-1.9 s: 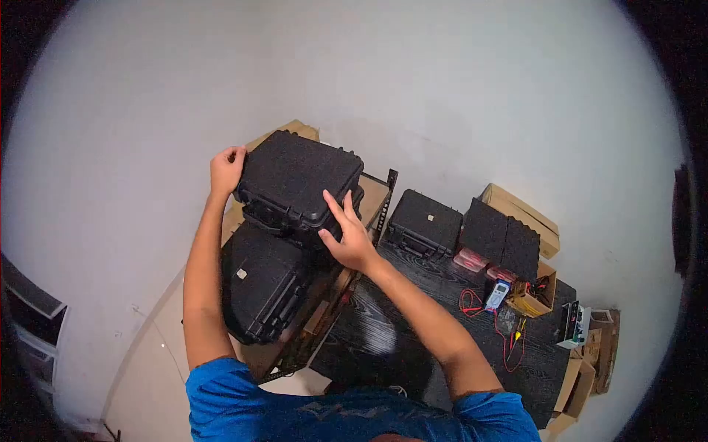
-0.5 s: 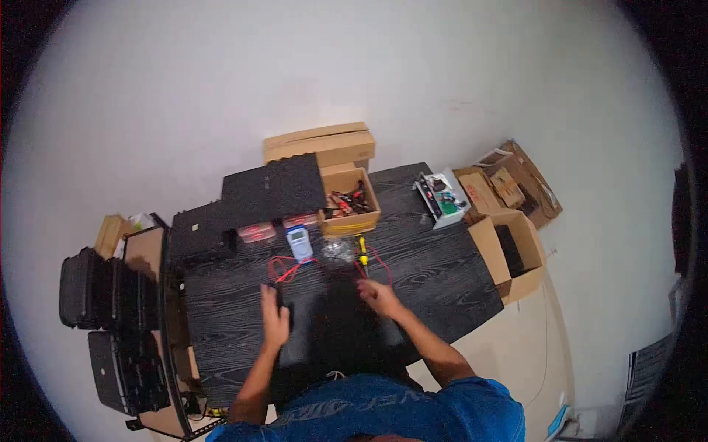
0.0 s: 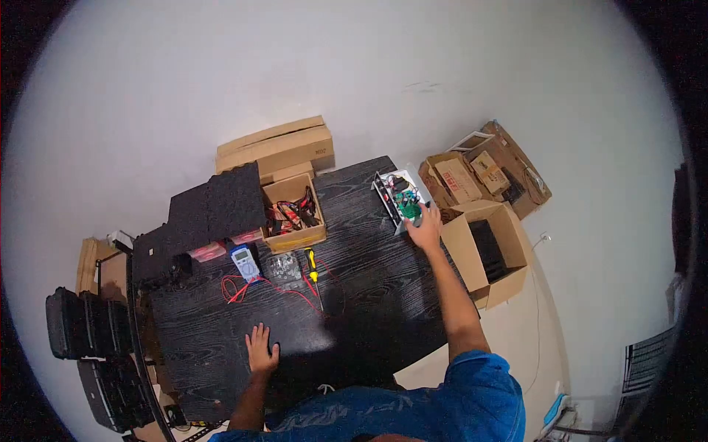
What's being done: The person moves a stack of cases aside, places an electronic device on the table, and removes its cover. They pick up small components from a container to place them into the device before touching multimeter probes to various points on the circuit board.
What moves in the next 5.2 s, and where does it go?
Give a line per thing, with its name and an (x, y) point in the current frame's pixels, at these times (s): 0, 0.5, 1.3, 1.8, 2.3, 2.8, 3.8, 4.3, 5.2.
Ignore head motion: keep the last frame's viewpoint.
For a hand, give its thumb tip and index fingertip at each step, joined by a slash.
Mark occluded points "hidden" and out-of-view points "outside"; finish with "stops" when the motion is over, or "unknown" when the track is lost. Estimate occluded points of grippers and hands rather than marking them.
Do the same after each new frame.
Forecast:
open metal device with circuit board: (402, 200) (400, 197) (343, 239) (287, 338) (286, 340) (285, 336) (293, 332) stops
left hand: (277, 346)/(267, 328) (275, 346)/(266, 329) (278, 350)/(266, 331) (260, 353)/(253, 333) (260, 358)/(253, 334) (252, 331)/(251, 316) (264, 323)/(262, 320) stops
right hand: (405, 222)/(420, 203) (389, 207)/(417, 185) (352, 271)/(351, 234) (314, 357)/(288, 332) (312, 361)/(287, 336) (308, 357)/(288, 333) (289, 265)/(285, 261) (292, 257)/(291, 255) (300, 281)/(304, 274)

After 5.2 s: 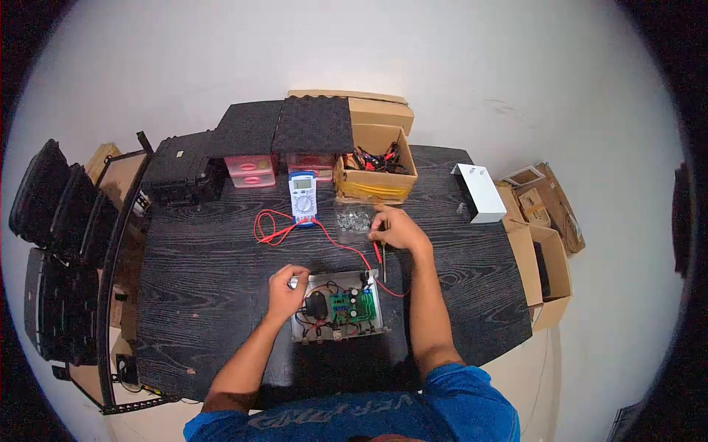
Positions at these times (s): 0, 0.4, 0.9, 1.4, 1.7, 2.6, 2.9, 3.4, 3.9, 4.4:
right hand: (371, 236)/(377, 229) (361, 223)/(368, 220) (358, 236)/(365, 229) (364, 221)/(364, 212) (364, 218)/(363, 212) (358, 219)/(364, 212) (361, 223)/(369, 213) (345, 210)/(347, 207) (305, 268)/(303, 265) (346, 215)/(344, 211)

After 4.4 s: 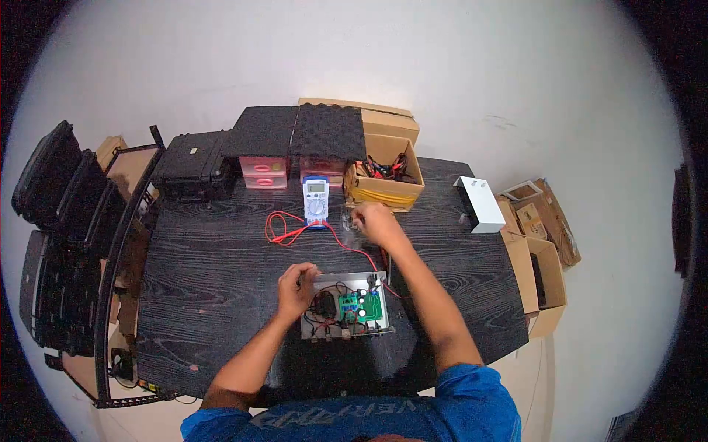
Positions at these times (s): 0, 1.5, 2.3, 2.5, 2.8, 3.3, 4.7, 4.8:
right hand: (357, 219)/(355, 216) (355, 230)/(355, 227) (323, 279)/(322, 274) stops

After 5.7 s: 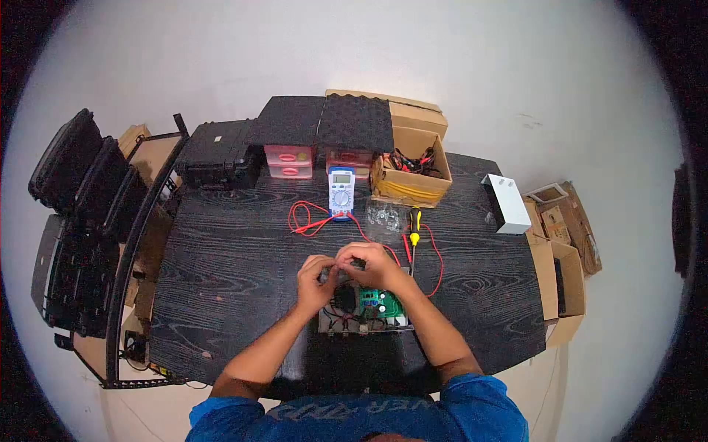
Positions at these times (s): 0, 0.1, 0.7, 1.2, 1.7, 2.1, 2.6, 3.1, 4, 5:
left hand: (336, 268)/(335, 262) (335, 267)/(334, 262) (337, 269)/(337, 262) (338, 270)/(333, 264) (345, 267)/(343, 260) (346, 265)/(347, 257) (348, 286)/(349, 278) (345, 285)/(346, 279) (344, 316)/(342, 295) (339, 310)/(337, 290)
right hand: (342, 266)/(341, 262) (342, 265)/(340, 260) (341, 264)/(342, 261) (344, 267)/(343, 262) (352, 261)/(351, 258) (354, 259)/(349, 255) (369, 293)/(369, 284) (365, 298)/(368, 288) (358, 310)/(357, 291) (354, 311)/(351, 290)

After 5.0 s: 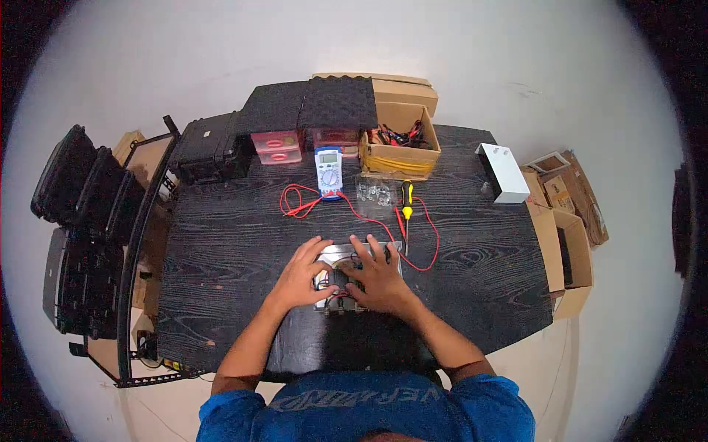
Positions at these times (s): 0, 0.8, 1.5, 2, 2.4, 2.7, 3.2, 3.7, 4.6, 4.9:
open metal device with circuit board: (356, 276) (348, 279) (346, 269) (345, 272) (342, 260) (345, 259) (349, 241) (348, 225) (336, 226) (333, 226)
left hand: (333, 288)/(330, 269) (317, 292)/(313, 269) (295, 302)/(303, 293) (338, 316)/(340, 306) (358, 303)/(361, 293) (356, 298)/(363, 288) (350, 287)/(360, 268) (350, 270)/(352, 253) (340, 248)/(338, 229) (340, 251)/(354, 232)
right hand: (348, 288)/(344, 268) (369, 316)/(355, 271) (377, 284)/(387, 224) (333, 262)/(330, 215) (350, 227)/(348, 202) (398, 224)/(395, 214) (392, 268)/(412, 228) (343, 276)/(358, 251) (339, 279)/(347, 255) (343, 280)/(348, 256)

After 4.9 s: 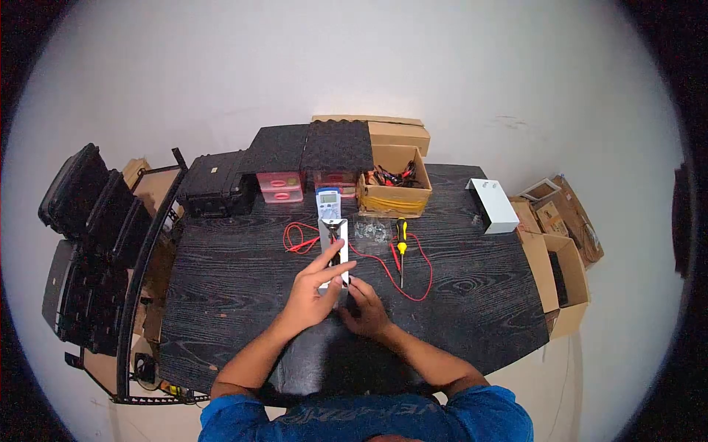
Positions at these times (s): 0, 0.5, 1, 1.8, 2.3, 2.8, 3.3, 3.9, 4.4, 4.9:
open metal device with circuit board: (334, 260) (333, 260) (332, 259) (335, 261) (334, 261) (334, 261) (334, 261) (334, 260) (334, 260) (349, 262)
left hand: (341, 280)/(353, 263) (341, 276)/(355, 267) (340, 277)/(354, 268) (340, 277)/(352, 268) (339, 277)/(352, 268) (339, 277)/(352, 268) (338, 276)/(352, 268) (340, 275)/(353, 269) (338, 280)/(353, 267) (338, 312)/(329, 231)
right hand: (343, 309)/(348, 287) (370, 234)/(369, 224) (373, 227)/(374, 223) (349, 282)/(350, 276) (349, 281)/(349, 275) (352, 288)/(354, 285) (354, 283)/(354, 279) (353, 283)/(353, 278) (349, 280)/(349, 279) (368, 261)/(367, 253)

